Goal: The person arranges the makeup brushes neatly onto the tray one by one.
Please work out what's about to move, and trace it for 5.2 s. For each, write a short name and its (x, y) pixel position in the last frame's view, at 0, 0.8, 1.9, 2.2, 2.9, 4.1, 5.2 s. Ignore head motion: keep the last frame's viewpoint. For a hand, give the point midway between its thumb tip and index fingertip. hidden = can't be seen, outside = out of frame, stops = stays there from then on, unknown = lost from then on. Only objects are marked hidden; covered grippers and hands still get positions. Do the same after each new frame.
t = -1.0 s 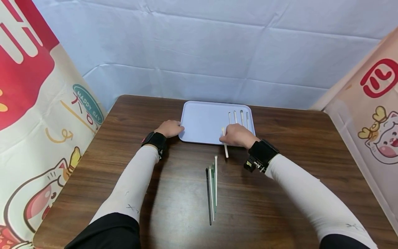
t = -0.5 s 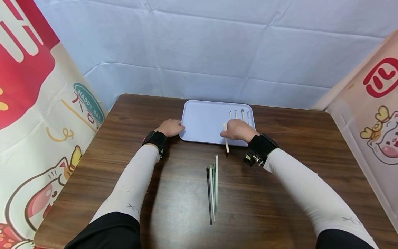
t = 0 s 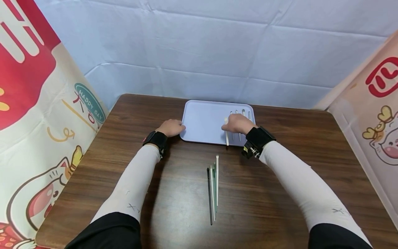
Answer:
short cream makeup brush: (227, 132) (227, 126) stops
right hand: (232, 128) (233, 121) stops

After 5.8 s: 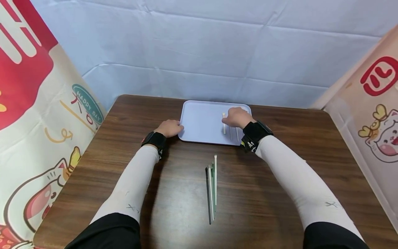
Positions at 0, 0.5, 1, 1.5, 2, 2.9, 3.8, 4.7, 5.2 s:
right hand: (232, 121) (231, 126) (231, 131) (231, 136) (231, 144) (226, 158) (224, 165) (224, 170) (223, 170)

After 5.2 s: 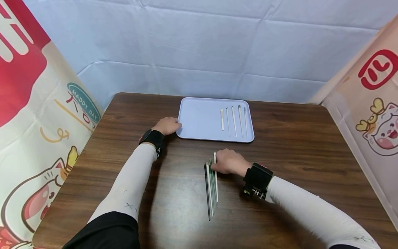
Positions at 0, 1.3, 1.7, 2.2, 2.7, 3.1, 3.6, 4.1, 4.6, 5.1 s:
long white makeup brush: (216, 177) (219, 174) (218, 172) (217, 167) (216, 162) (215, 154) (215, 148) (214, 143) (215, 136) (216, 132)
right hand: (222, 167) (223, 164) (222, 161) (221, 158) (220, 153) (220, 145) (219, 139) (219, 133) (221, 128) (221, 125)

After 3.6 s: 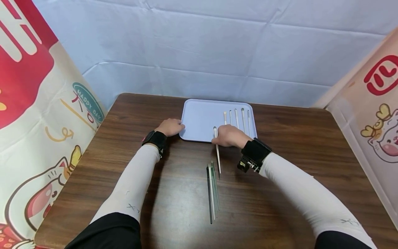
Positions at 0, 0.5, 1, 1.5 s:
long white makeup brush: (218, 150) (217, 145) (218, 139) (219, 134)
right hand: (222, 141) (223, 135) (224, 131) (224, 128)

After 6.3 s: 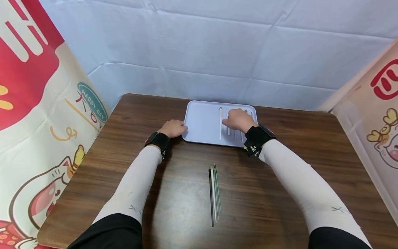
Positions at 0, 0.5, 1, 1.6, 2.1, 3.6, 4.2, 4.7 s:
right hand: (234, 122) (234, 131) (232, 138) (232, 145) (229, 148) (227, 169) (227, 180) (226, 183)

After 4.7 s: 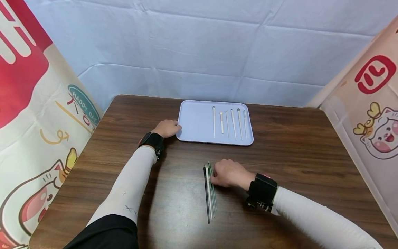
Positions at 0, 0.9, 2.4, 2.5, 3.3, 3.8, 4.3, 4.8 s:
green makeup brush: (213, 186) (216, 186) (215, 175) (215, 175) (212, 166) (212, 160) (211, 154) (209, 148)
right hand: (221, 180) (222, 179) (220, 170) (220, 169) (218, 160) (216, 155) (216, 149) (214, 143)

